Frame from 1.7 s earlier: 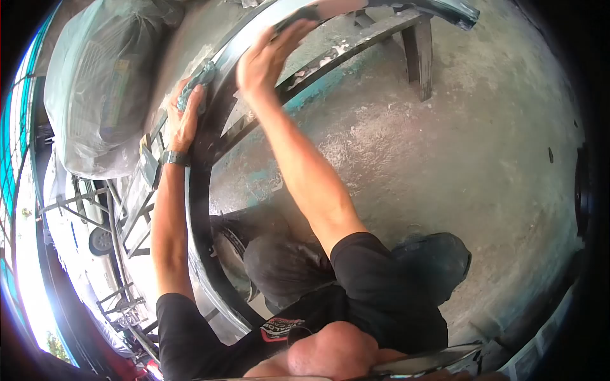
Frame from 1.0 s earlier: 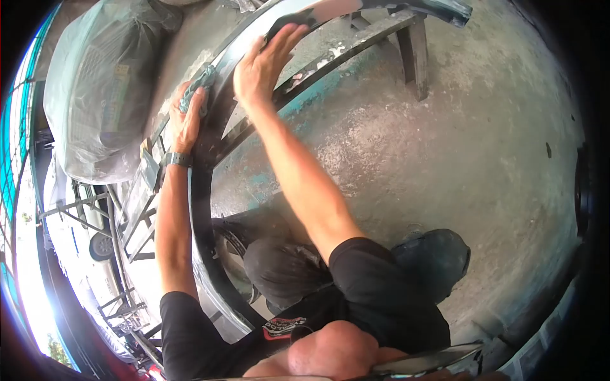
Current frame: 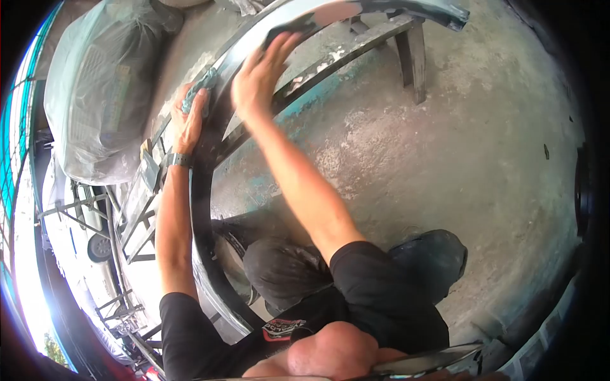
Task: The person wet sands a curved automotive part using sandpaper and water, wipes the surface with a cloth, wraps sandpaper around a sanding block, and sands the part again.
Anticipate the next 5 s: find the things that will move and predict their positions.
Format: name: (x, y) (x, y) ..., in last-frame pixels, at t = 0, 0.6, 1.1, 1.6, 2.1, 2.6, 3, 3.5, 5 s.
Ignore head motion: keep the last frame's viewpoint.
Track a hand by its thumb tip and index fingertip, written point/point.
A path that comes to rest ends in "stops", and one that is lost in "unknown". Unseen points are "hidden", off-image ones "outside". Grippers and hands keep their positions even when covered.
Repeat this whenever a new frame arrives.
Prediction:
teal wiping cloth: (200, 88) (200, 88) (199, 88) (200, 88) (197, 89) (199, 88) (199, 89) (200, 87) (198, 210)
dark sandpaper-wrapped sanding block: (277, 38) (277, 26) (233, 78) (290, 33) (230, 78) (277, 40) (249, 63) (289, 22) (417, 63)
left hand: (203, 91)/(203, 87) (200, 91)/(202, 88) (200, 90)/(200, 85) (200, 91)/(200, 87) (200, 90)/(201, 83) (202, 89)/(201, 85) (201, 89)/(200, 84) (200, 90)/(200, 88) (217, 220)/(186, 209)
right hand: (255, 46)/(291, 31) (249, 41)/(288, 23) (213, 93)/(247, 69) (256, 47)/(291, 36) (209, 96)/(241, 68) (230, 76)/(263, 58) (227, 79)/(261, 59) (253, 38)/(292, 25) (437, 72)/(416, 61)

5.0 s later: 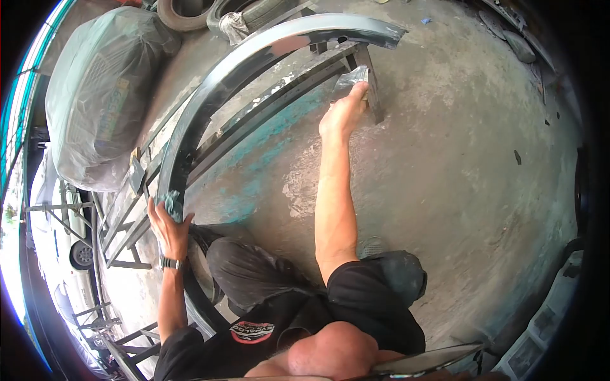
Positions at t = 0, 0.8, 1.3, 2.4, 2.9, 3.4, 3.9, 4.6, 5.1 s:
teal wiping cloth: (172, 204) (162, 214) (262, 143) (300, 126) (241, 131) (174, 115) (176, 117) (176, 113) (192, 98)
dark sandpaper-wrapped sanding block: (352, 79) (368, 88) (277, 107) (305, 95) (255, 112) (217, 81) (217, 80) (288, 44) (371, 23)
left hand: (187, 216)/(162, 200) (174, 216)/(149, 204) (219, 186)/(300, 156) (266, 271)/(366, 365) (250, 140)/(235, 121) (182, 112)/(178, 105) (182, 113)/(179, 105) (181, 113)/(178, 106) (202, 100)/(196, 85)
right hand: (366, 83)/(354, 78) (379, 94)/(362, 87) (302, 110)/(274, 106) (335, 102)/(298, 95) (272, 119)/(257, 111) (198, 89)/(227, 77) (199, 93)/(227, 76) (269, 38)/(304, 42) (368, 29)/(378, 30)

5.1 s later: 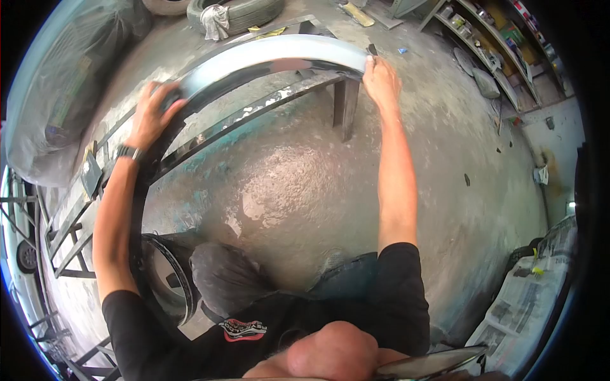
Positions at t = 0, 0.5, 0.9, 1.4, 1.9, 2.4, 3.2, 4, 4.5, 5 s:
teal wiping cloth: (173, 98) (306, 37) (162, 102) (111, 242) (113, 249) (105, 243) (162, 290) (163, 227) (173, 158) (239, 59)
dark sandpaper-wrapped sanding block: (372, 51) (370, 54) (369, 55) (395, 69) (398, 74) (416, 86) (457, 126) (443, 118) (320, 54) (364, 68)
curved car fender flare: (194, 88) (167, 110) (186, 92) (145, 148) (139, 165) (135, 159) (174, 104) stops
left hand: (183, 102)/(179, 83) (314, 58)/(302, 46) (179, 108)/(161, 92) (130, 253)/(105, 238) (135, 267)/(103, 232) (124, 262)/(97, 230) (162, 294)/(160, 284) (183, 283)/(182, 278) (192, 155)/(174, 156) (241, 53)/(237, 46)
right hand: (369, 58)/(375, 59) (372, 59)/(376, 62) (364, 66)/(367, 51) (395, 66)/(393, 64) (401, 66)/(392, 74) (421, 72)/(409, 74) (475, 125)/(469, 112) (459, 120)/(448, 104) (317, 78)/(312, 51) (360, 91)/(362, 65)

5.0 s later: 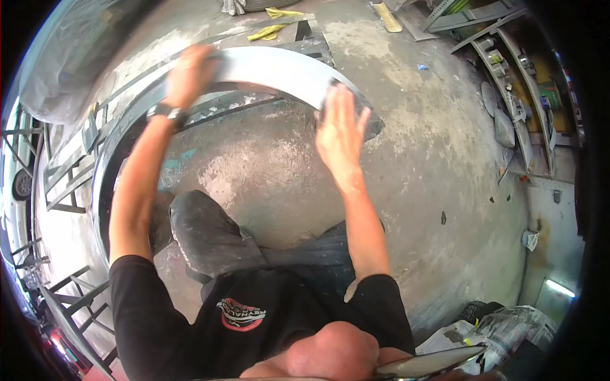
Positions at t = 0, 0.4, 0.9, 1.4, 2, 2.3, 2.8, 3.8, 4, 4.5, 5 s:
teal wiping cloth: (212, 67) (146, 96) stops
dark sandpaper-wrapped sanding block: (335, 93) (222, 67) (163, 89) (160, 92) (207, 71) (196, 76) (296, 88) (251, 66) (168, 85) (163, 93) (212, 80)
left hand: (214, 61)/(213, 53) (138, 84)/(138, 81) (134, 85)/(132, 84) stops
right hand: (324, 117)/(334, 90) (200, 87)/(211, 65) (149, 114)/(156, 90) (154, 116)/(151, 95) (192, 98)/(197, 76) (191, 103)/(188, 79) (283, 109)/(295, 82) (227, 86)/(239, 65) (154, 106)/(161, 83) (163, 115)/(156, 95) (194, 107)/(203, 78)

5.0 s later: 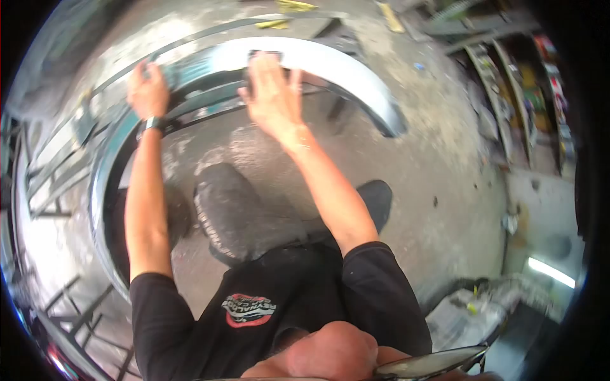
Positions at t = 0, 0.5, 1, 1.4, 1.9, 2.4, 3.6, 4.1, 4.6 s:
dark sandpaper-wrapped sanding block: (266, 63) (322, 68) (391, 125) (394, 132) (371, 102) (376, 117) (375, 98) (369, 84) (313, 51)
right hand: (242, 90)/(256, 59) (300, 89)/(325, 64) (363, 133)/(387, 118) (372, 130)/(396, 121) (341, 108)/(369, 94) (348, 132)/(373, 114) (353, 113)/(375, 95) (348, 93)/(366, 76) (289, 68)/(301, 48)

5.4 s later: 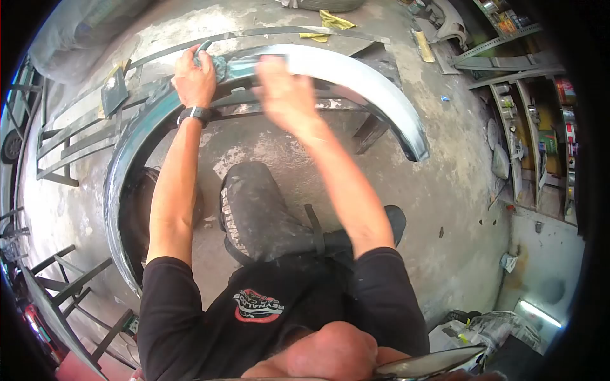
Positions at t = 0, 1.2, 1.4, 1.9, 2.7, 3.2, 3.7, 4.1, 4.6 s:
teal wiping cloth: (217, 66) (213, 67) (211, 67) (214, 66) (218, 66) (219, 68) (219, 67) (221, 65) (297, 59)
dark sandpaper-wrapped sanding block: (273, 65) (417, 144) (354, 82) (358, 82) (293, 58) (302, 60) (250, 62) (421, 156) (414, 172)
left hand: (204, 51)/(199, 47) (206, 52)/(196, 46) (206, 50)/(195, 44) (206, 52)/(196, 47) (208, 52)/(201, 46) (208, 53)/(201, 48) (204, 53)/(197, 48) (225, 48)/(203, 45) (305, 51)/(294, 51)
right hand: (259, 88)/(266, 66) (394, 141)/(416, 138) (329, 91)/(354, 75) (335, 98)/(354, 79) (276, 71)/(289, 54) (281, 76)/(297, 57) (234, 80)/(240, 62) (414, 157)/(425, 151) (416, 174)/(409, 172)

